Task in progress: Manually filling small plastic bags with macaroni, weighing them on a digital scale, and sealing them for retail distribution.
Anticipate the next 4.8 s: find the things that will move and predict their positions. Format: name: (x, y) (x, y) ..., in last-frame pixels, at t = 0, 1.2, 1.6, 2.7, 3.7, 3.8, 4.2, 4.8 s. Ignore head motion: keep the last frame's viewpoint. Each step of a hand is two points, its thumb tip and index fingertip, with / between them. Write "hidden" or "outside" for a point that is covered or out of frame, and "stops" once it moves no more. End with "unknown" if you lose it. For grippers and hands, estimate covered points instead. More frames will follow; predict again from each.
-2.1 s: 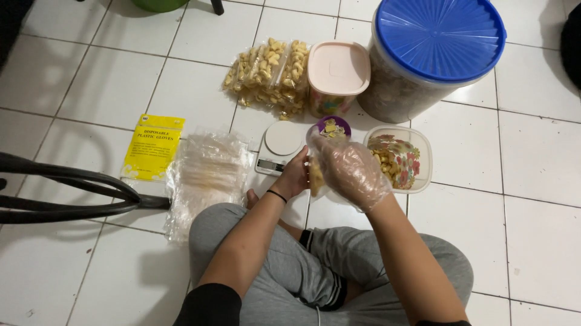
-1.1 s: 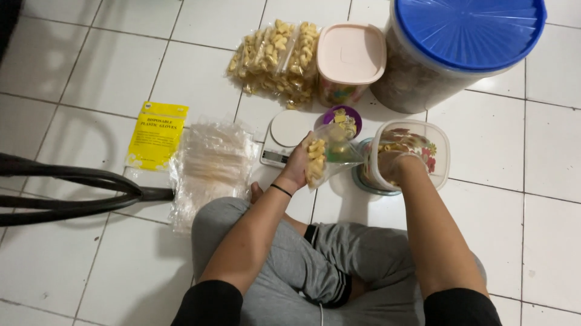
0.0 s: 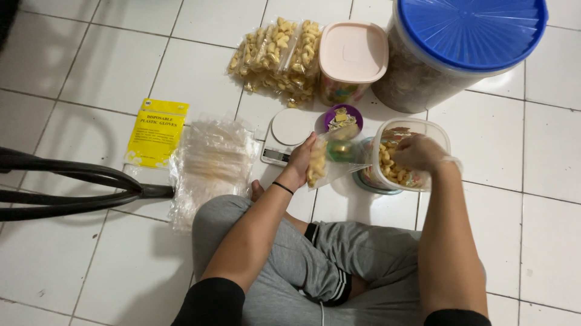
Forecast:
left hand: (312, 131)/(321, 146) (314, 135)/(327, 145) (315, 135)/(331, 143) (305, 130)/(315, 144) (306, 135)/(325, 145) (307, 137)/(324, 146) (308, 140)/(326, 147) (293, 137)/(312, 140)
right hand: (394, 159)/(394, 158) (337, 161)/(322, 129) (347, 150)/(318, 134) (370, 168)/(377, 151) (352, 163)/(343, 140) (344, 164)/(340, 132) (329, 154)/(330, 118) (321, 179)/(330, 171)

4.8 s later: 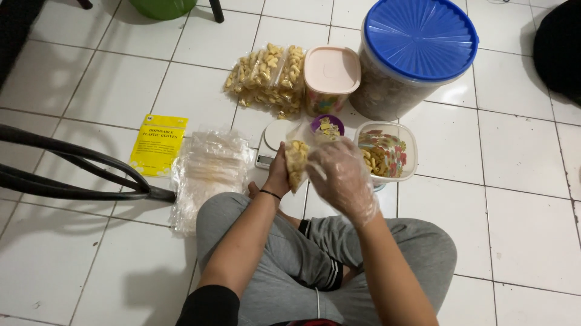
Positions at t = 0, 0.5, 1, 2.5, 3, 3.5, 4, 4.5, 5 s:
clear plastic bag of macaroni: (299, 158) (302, 169) (299, 160) (288, 129) (318, 150) (372, 179) (379, 193) (342, 186) (300, 136)
left hand: (281, 141)/(297, 145) (279, 150)/(294, 156) (269, 145)/(281, 150) (273, 127)/(261, 123) (313, 150)/(299, 126) (367, 171)/(359, 173) (367, 176)/(365, 179) (328, 181)/(325, 178) (273, 124)/(270, 123)
right hand: (305, 164)/(313, 157) (320, 180)/(323, 179) (305, 171)/(325, 153) (302, 120)/(305, 120) (345, 125)/(348, 129) (387, 181)/(400, 169) (397, 187)/(404, 179) (380, 171)/(376, 174) (317, 126)/(317, 128)

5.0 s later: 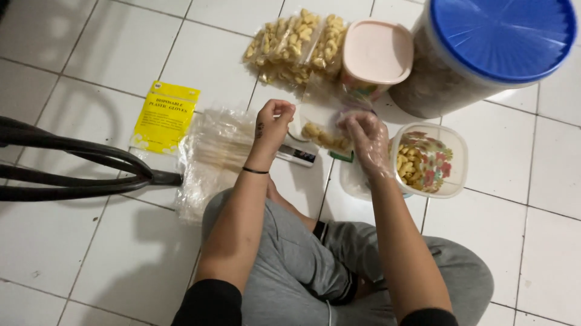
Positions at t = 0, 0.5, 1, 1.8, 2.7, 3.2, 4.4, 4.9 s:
clear plastic bag of macaroni: (325, 127) (306, 117) (300, 119) (304, 123) (399, 196) (421, 199) (428, 198) (417, 205)
left hand: (295, 109)/(292, 107) (285, 107)/(292, 105) (323, 159)/(318, 156) (329, 175)/(323, 186) (374, 189)/(375, 177) (409, 183)/(397, 185) (409, 181)/(406, 183) (393, 175)/(396, 171)
right hand: (348, 118)/(347, 120) (332, 115)/(344, 107) (320, 185)/(322, 175) (321, 112)/(330, 114) (439, 185)/(429, 187) (426, 204)/(428, 196) (440, 202)/(438, 197) (424, 201)/(428, 193)

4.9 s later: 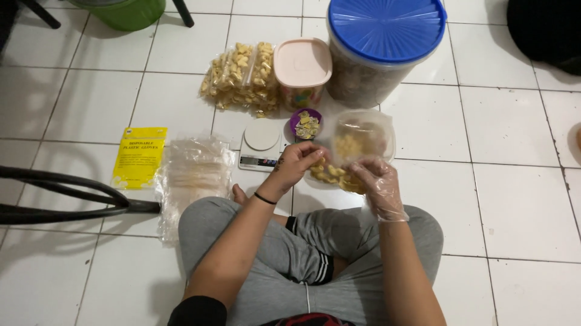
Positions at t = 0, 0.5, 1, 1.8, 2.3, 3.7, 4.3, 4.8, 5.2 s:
clear plastic bag of macaroni: (342, 169) (283, 157) (249, 134) (251, 133) (252, 132) (276, 177) (268, 167) stops
left hand: (324, 152)/(327, 149) (274, 153)/(274, 149) (230, 128)/(228, 126) (226, 125)/(226, 124) (229, 124)/(230, 123) (277, 156)/(271, 170) stops
right hand: (350, 167)/(354, 160) (301, 138)/(307, 131) (262, 111)/(264, 110) (278, 124)/(286, 114) (276, 127)/(289, 118) (321, 149)/(323, 150) (298, 127)/(306, 125) (302, 132)/(304, 128) (305, 129)/(304, 126)

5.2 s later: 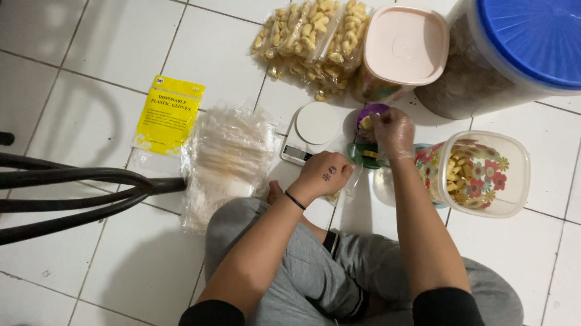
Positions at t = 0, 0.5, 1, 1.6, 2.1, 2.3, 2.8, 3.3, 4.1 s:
clear plastic bag of macaroni: (340, 187) (339, 193) (339, 192) (340, 191) (350, 193) (354, 184) (350, 196) (349, 177) (339, 168)
small paper label: hidden hidden hidden (391, 137) (366, 167) (367, 171) (370, 188) hidden hidden
left hand: (349, 166)/(338, 182) (348, 168)/(337, 184) (349, 167)/(338, 182) (349, 167)/(339, 182) (352, 175)/(342, 190) (353, 180)/(342, 192) (320, 138)/(322, 150) (353, 147)/(350, 156) (347, 144)/(344, 154)
right hand: (380, 123)/(379, 119) (386, 130)/(389, 127) (382, 129)/(384, 129) (389, 134)/(389, 138) (367, 168)/(376, 169) (360, 177)/(375, 159) (376, 180)/(371, 177) (371, 181)/(378, 181) (386, 185)/(383, 181)

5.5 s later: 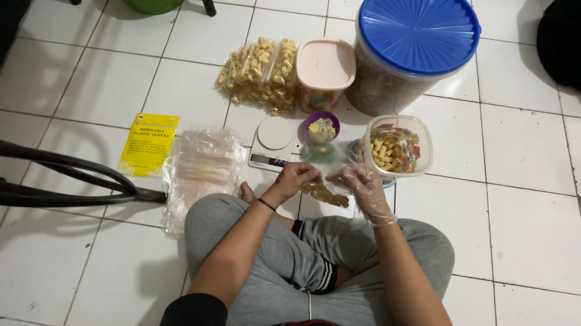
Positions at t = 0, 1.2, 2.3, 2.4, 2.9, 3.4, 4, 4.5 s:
clear plastic bag of macaroni: (325, 187) (309, 193) (306, 199) (306, 198) (318, 186) (323, 189) (326, 185) (317, 185)
left hand: (321, 172)/(320, 171) (303, 182)/(304, 188) (299, 185)/(300, 191) (299, 184)/(300, 189) (311, 171)/(314, 174) (309, 164)/(314, 164) (312, 171)/(315, 170) (303, 165)/(305, 172)
right hand: (340, 174)/(338, 172) (341, 196)/(342, 194) (334, 198)/(344, 197) (335, 195)/(347, 196) (339, 179)/(342, 174) (341, 180)/(343, 175) (355, 171)/(358, 160) (340, 191)/(339, 183)

